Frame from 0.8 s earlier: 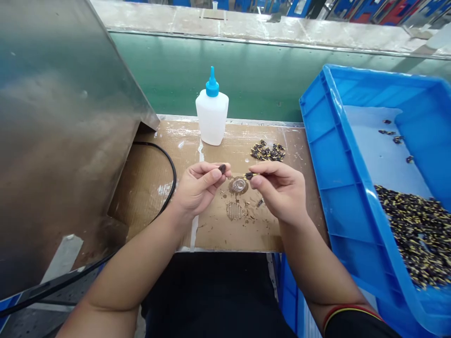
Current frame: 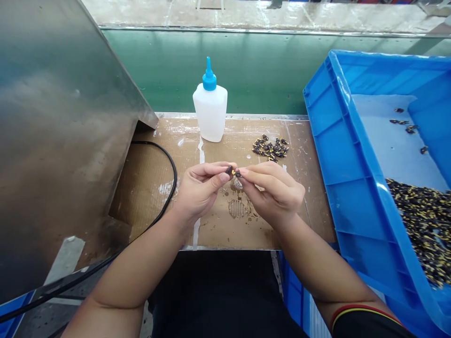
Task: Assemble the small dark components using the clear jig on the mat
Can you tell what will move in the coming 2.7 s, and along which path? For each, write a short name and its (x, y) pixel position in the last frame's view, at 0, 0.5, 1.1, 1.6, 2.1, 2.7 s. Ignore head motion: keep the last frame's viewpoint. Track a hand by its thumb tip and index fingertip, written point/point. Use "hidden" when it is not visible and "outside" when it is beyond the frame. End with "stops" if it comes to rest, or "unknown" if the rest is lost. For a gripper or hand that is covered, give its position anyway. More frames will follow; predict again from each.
left hand: (234, 176)/(223, 171) (234, 179)/(225, 173) (235, 176)/(227, 172) (235, 175)/(230, 172) (235, 176)/(232, 172) (236, 179)/(236, 168)

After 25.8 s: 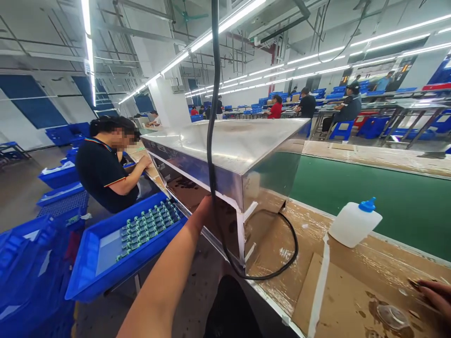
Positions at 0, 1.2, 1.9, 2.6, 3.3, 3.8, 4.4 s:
small dark plastic shell: hidden hidden (380, 270) (378, 267) (376, 261) stops
small black and yellow component: hidden (442, 284) (418, 288) (414, 296) (445, 299) (449, 325) (427, 318)

